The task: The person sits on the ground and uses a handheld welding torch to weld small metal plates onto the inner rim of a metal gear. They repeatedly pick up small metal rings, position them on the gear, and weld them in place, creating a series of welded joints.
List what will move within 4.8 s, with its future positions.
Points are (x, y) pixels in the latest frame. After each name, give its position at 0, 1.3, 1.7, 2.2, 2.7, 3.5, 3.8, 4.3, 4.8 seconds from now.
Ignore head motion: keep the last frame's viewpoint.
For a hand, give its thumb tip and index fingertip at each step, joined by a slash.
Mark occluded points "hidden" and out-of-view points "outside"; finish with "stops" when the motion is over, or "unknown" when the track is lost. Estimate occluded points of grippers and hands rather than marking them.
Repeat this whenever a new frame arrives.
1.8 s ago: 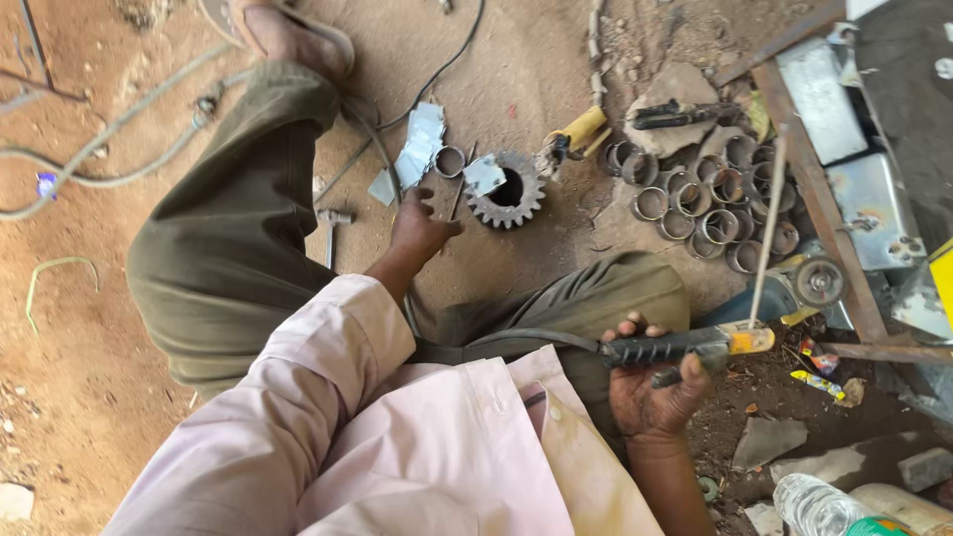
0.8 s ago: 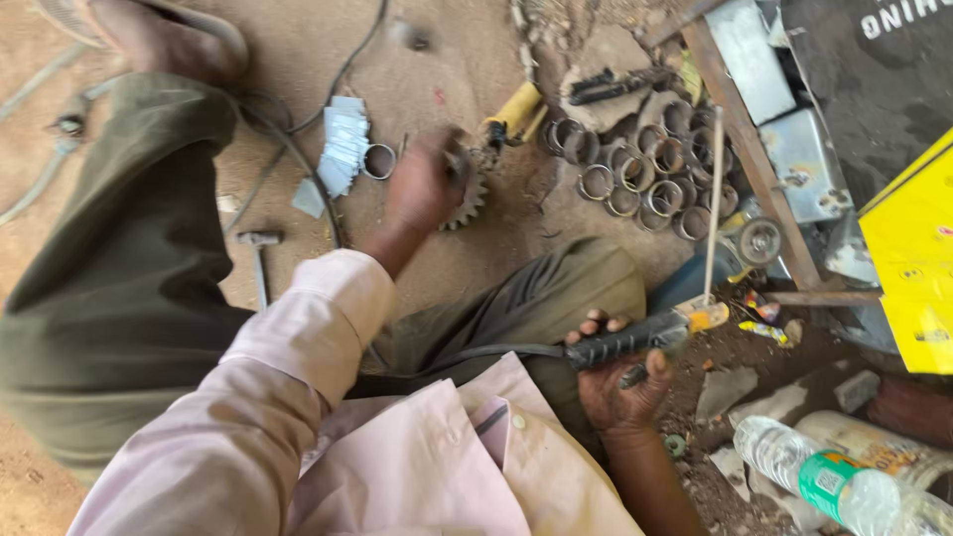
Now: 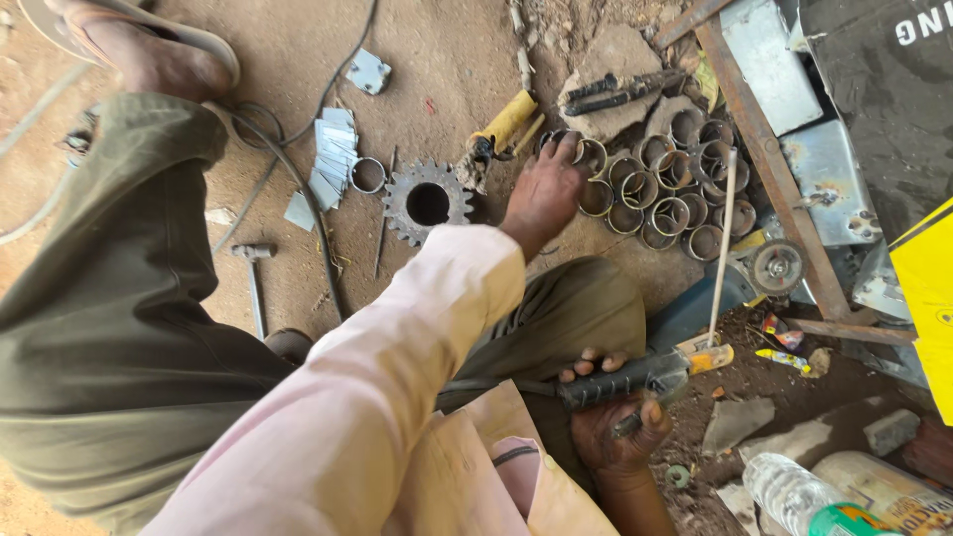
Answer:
yellow and black electrode holder: (649, 375) (631, 375) (631, 375) (624, 379) stops
short steel ring: (561, 146) (412, 290) (413, 275) (398, 214) (405, 203) (405, 203) hidden hidden hidden
small square metal plate: (302, 210) (302, 210) (302, 210) (302, 210) (302, 210) (331, 191) (404, 193) stops
left hand: (578, 181)/(586, 175) (348, 309)/(413, 266) (349, 288)/(426, 274) (408, 251)/(372, 176) (355, 214)/(312, 183) (318, 203)/(316, 192) (387, 202)/(389, 190) (390, 209)/(386, 201) (406, 234)/(372, 166)
right hand: (657, 406)/(612, 364) (644, 392)/(597, 359) (644, 392)/(597, 358) (634, 399)/(592, 363) stops

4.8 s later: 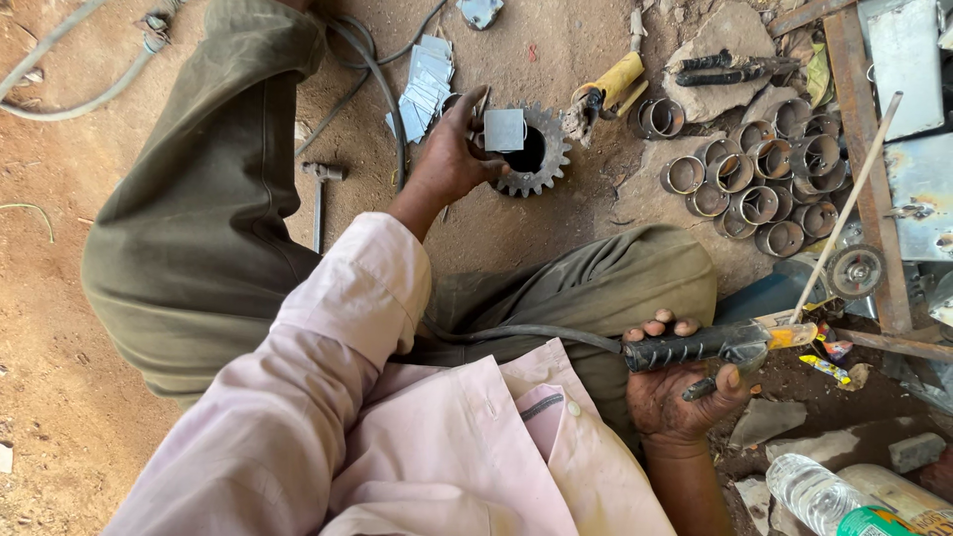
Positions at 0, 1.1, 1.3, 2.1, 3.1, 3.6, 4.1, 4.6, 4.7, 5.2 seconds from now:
yellow and black electrode holder: (721, 344) (720, 343) (718, 343) (718, 340) (724, 335) (716, 330) (701, 259) (657, 238) (648, 234) (638, 232)
small square metal plate: (503, 130) (506, 123) (507, 121) (506, 119) (524, 112) stops
small steel hammer: (320, 191) (320, 191) (320, 191) (320, 191) (322, 165) (324, 151) (398, 24) (512, 67) (514, 63) (519, 61)
left hand: (509, 167)/(488, 87) (511, 153)/(497, 106) (511, 153)/(499, 108) (507, 149)/(499, 95) (354, 151)/(344, 135) (349, 149)/(336, 140) (415, 27)/(396, 7) (513, 71)/(507, 57) (507, 70)/(505, 48) (510, 62)/(505, 39)
right hand: (735, 372)/(683, 332) (738, 372)/(683, 332) (737, 371)/(683, 331) (736, 368)/(682, 330) (744, 364)/(689, 324) (728, 350)/(675, 321) (634, 266)/(677, 249) (590, 260)/(637, 237) (583, 257)/(631, 236) (574, 258)/(626, 234)

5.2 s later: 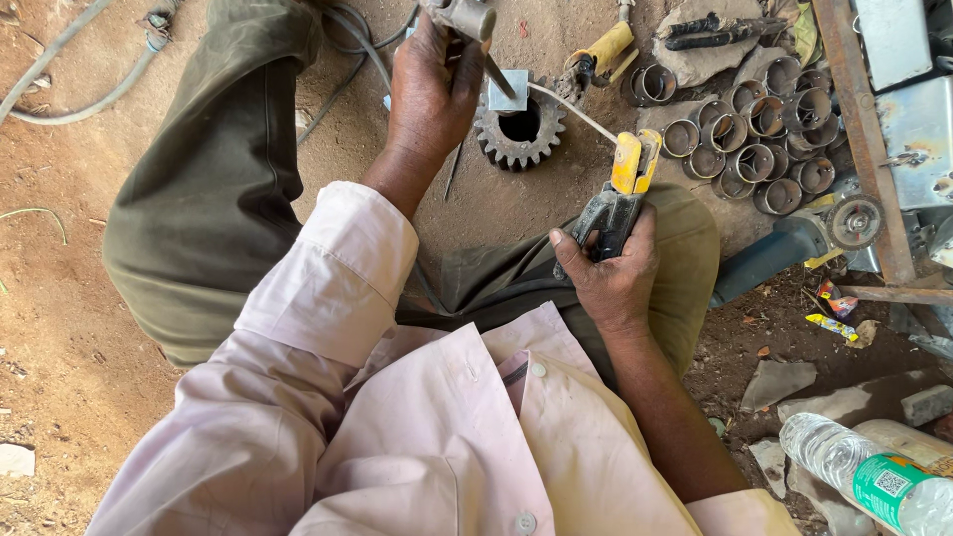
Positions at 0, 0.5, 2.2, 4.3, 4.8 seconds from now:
yellow and black electrode holder: (616, 204) (613, 203) (503, 240) (513, 247) (514, 245)
small steel hammer: (474, 36) (470, 31) (468, 79) hidden hidden
left hand: (479, 45)/(472, 22) (482, 42)/(482, 18) (526, 20)/(516, 21) unknown
right hand: (556, 234)/(606, 207) (556, 233)/(601, 206) (497, 261)/(522, 222) (505, 277)/(533, 233) (506, 275)/(535, 233)

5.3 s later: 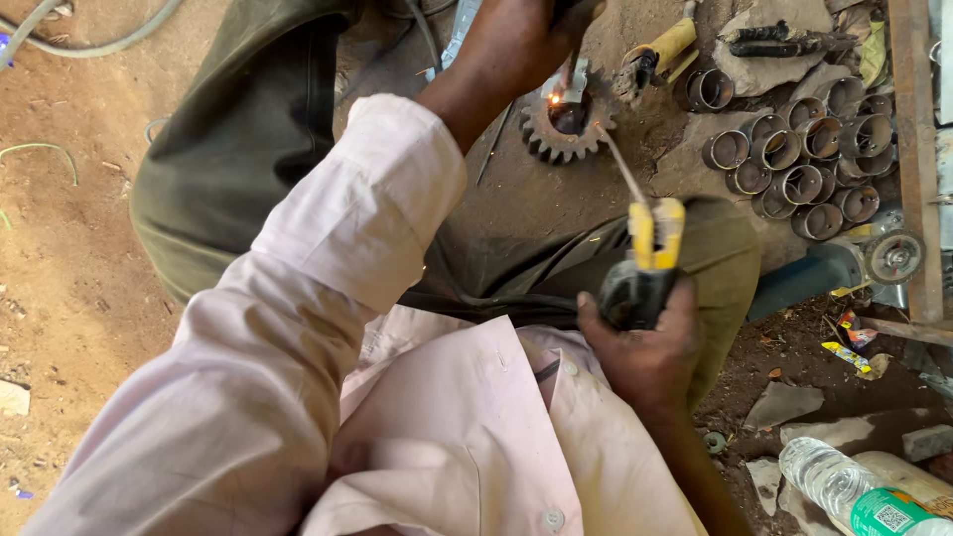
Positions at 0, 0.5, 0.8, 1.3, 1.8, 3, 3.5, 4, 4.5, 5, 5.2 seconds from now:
yellow and black electrode holder: (645, 272) (684, 182) (655, 168) (646, 165) (645, 158) (644, 163) (787, 265) (769, 277) (766, 276) (761, 281) (757, 287)
small square metal plate: (566, 82) (566, 82) (566, 82) (566, 82) (566, 82) (566, 82) (566, 82) (578, 8) (556, 36) stops
small steel hammer: hidden (492, 81) (490, 92) (486, 92) (490, 88) (490, 85) (393, 12) (483, 10) (414, 99) hidden hidden
right hand: (582, 297)/(639, 276) (604, 223)/(732, 159) (586, 209)/(700, 137) (579, 208)/(687, 131) (576, 207)/(683, 130) (578, 212)/(686, 139) (764, 268)/(806, 250) (752, 274)/(776, 257) (770, 285)/(769, 253) (763, 293)/(769, 256) (763, 300)/(763, 266)

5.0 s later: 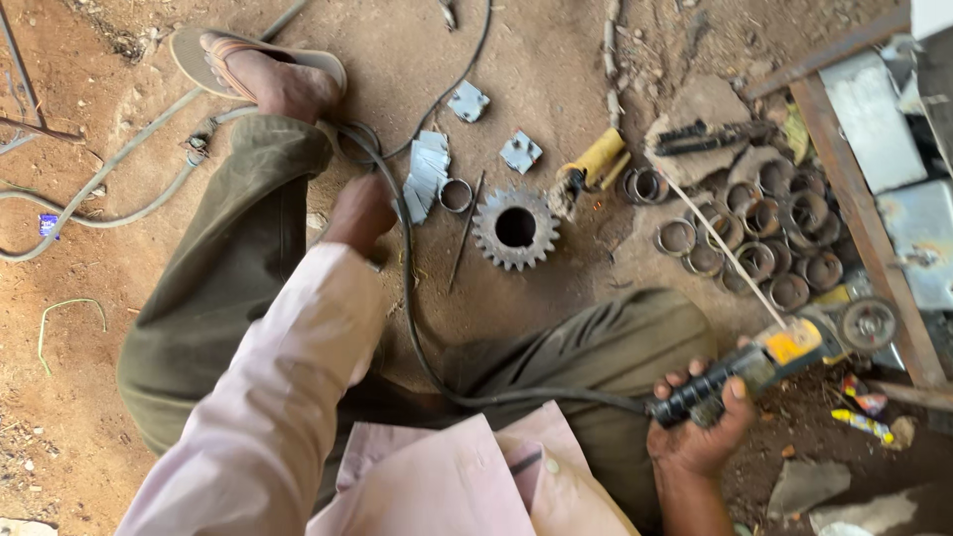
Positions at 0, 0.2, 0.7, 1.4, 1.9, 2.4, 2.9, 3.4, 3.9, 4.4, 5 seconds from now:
short steel ring: (456, 195) (456, 195) (456, 195) (455, 192) (481, 208) (495, 251) (493, 259) (491, 258) (481, 251) stops
thin dark cable: (444, 94) (449, 78) (427, 84) (397, 92) stops
left hand: (388, 218)/(380, 211) (415, 128)/(410, 106) (353, 64)/(340, 61) (449, 208)/(466, 165) (491, 245)/(482, 178) (447, 280)/(502, 234) (439, 266)/(510, 250) (435, 268)/(510, 255) (491, 302)/(461, 218) (481, 293)/(444, 221) (495, 305)/(444, 216)

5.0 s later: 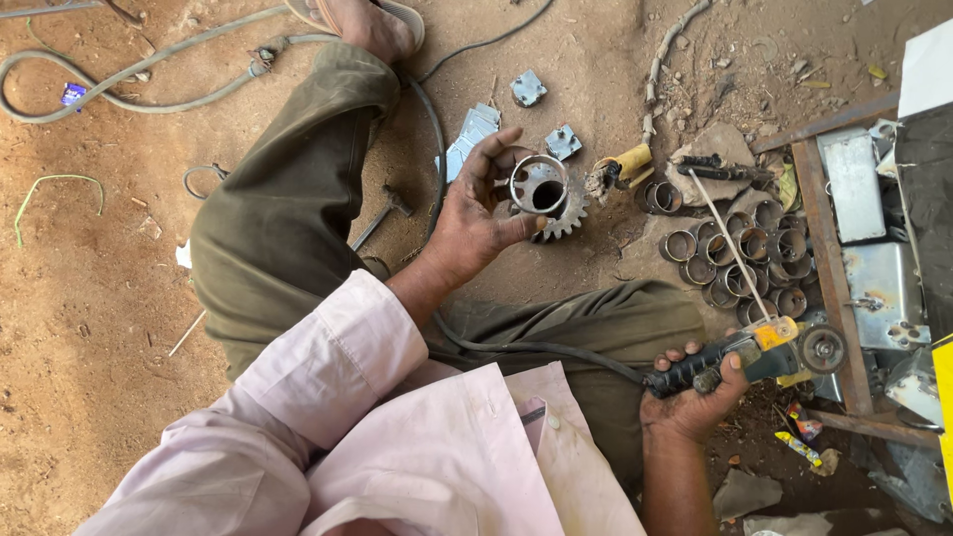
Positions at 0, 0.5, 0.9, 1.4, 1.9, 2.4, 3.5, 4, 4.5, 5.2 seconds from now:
small square metal plate: hidden hidden hidden hidden hidden hidden (447, 151) (539, 160) (541, 167) (542, 167)
left hand: (546, 224)/(521, 134) (534, 204)/(531, 139) (495, 176)/(542, 183) (483, 161)/(565, 183) (525, 179)/(535, 173) (545, 203)/(541, 127) (453, 164)/(434, 126) (542, 189)/(544, 142) (538, 200)/(543, 122) (536, 195)/(539, 114)

